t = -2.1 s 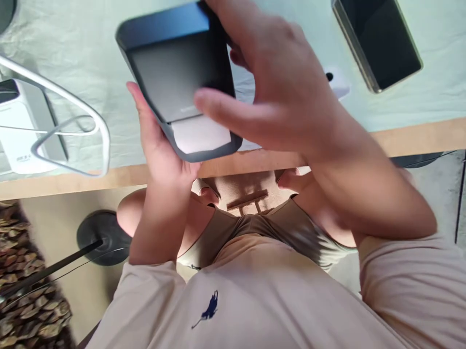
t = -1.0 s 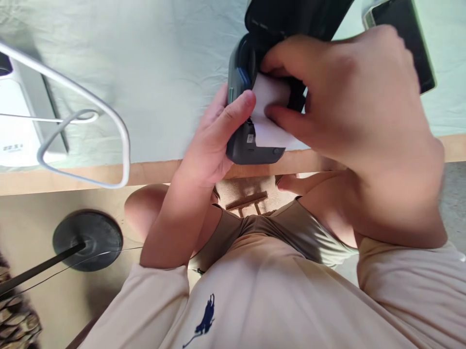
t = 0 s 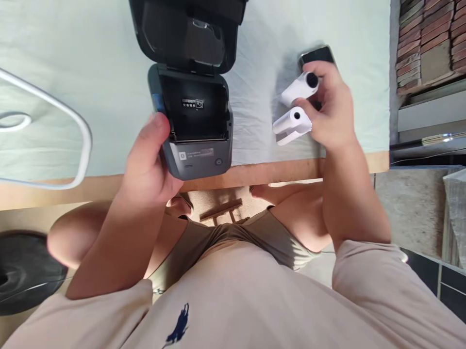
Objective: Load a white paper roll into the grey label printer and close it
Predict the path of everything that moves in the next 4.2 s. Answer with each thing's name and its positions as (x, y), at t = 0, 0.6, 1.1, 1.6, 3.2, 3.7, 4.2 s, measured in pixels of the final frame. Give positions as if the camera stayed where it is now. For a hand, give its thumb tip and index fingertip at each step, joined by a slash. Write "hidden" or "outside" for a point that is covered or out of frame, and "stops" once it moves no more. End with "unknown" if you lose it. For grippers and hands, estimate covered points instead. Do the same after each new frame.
grey label printer: (192, 118) (191, 117) (188, 123) (186, 124) (199, 121) (203, 134) (185, 124)
white paper roll with wide core: (335, 67) (294, 93) (294, 93) (294, 93) (294, 93) (294, 93) hidden
white paper roll with narrow core: (292, 125) (290, 108) (207, 115) (194, 121) (201, 148) (221, 139) (304, 86)
left hand: (157, 101)/(190, 110) (156, 103)/(188, 79) (177, 113)/(190, 101) (158, 104)/(192, 106) (142, 105)/(188, 99) (181, 122)/(209, 119) (153, 108)/(191, 105)

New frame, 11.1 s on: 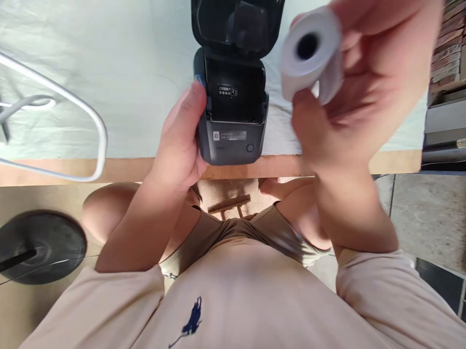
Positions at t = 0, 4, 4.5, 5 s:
grey label printer: (232, 105) (220, 106) (223, 107) (232, 115)
white paper roll with wide core: hidden hidden (332, 68) (252, 92)
left hand: (198, 76)/(230, 89) (160, 74)/(231, 78) (180, 76)/(241, 84) (207, 92)/(229, 88)

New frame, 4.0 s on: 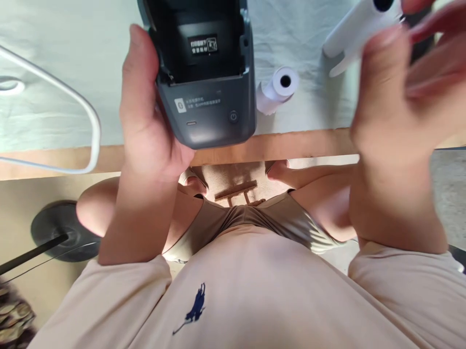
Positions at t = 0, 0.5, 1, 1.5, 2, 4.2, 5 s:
grey label printer: (204, 68) (205, 65) (218, 77) (207, 74) (227, 77) (201, 74) (220, 83)
white paper roll with wide core: hidden (361, 2) (243, 39) (207, 74) (233, 129) (359, 10) hidden
white paper roll with narrow core: (277, 90) (277, 90) (277, 90) (277, 90) (277, 90) (277, 90) (268, 8)
left hand: (119, 26)/(208, 12) (139, 19)/(224, 20) (173, 36)/(212, 36) (213, 77)/(212, 61) (231, 133)/(189, 8) (128, 22)/(196, 19) (167, 39)/(198, 24)

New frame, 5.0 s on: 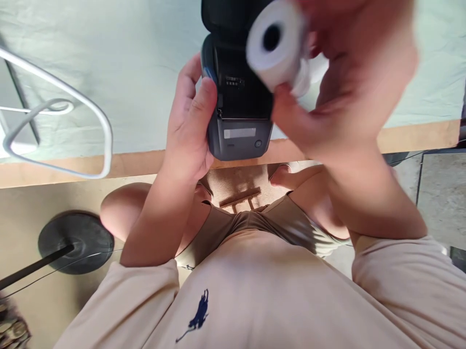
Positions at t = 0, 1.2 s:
white paper roll with narrow core: (278, 47) (230, 137)
left hand: (200, 67)/(224, 57) (208, 84)/(215, 52)
right hand: (279, 83)/(268, 8) (234, 110)/(233, 36)

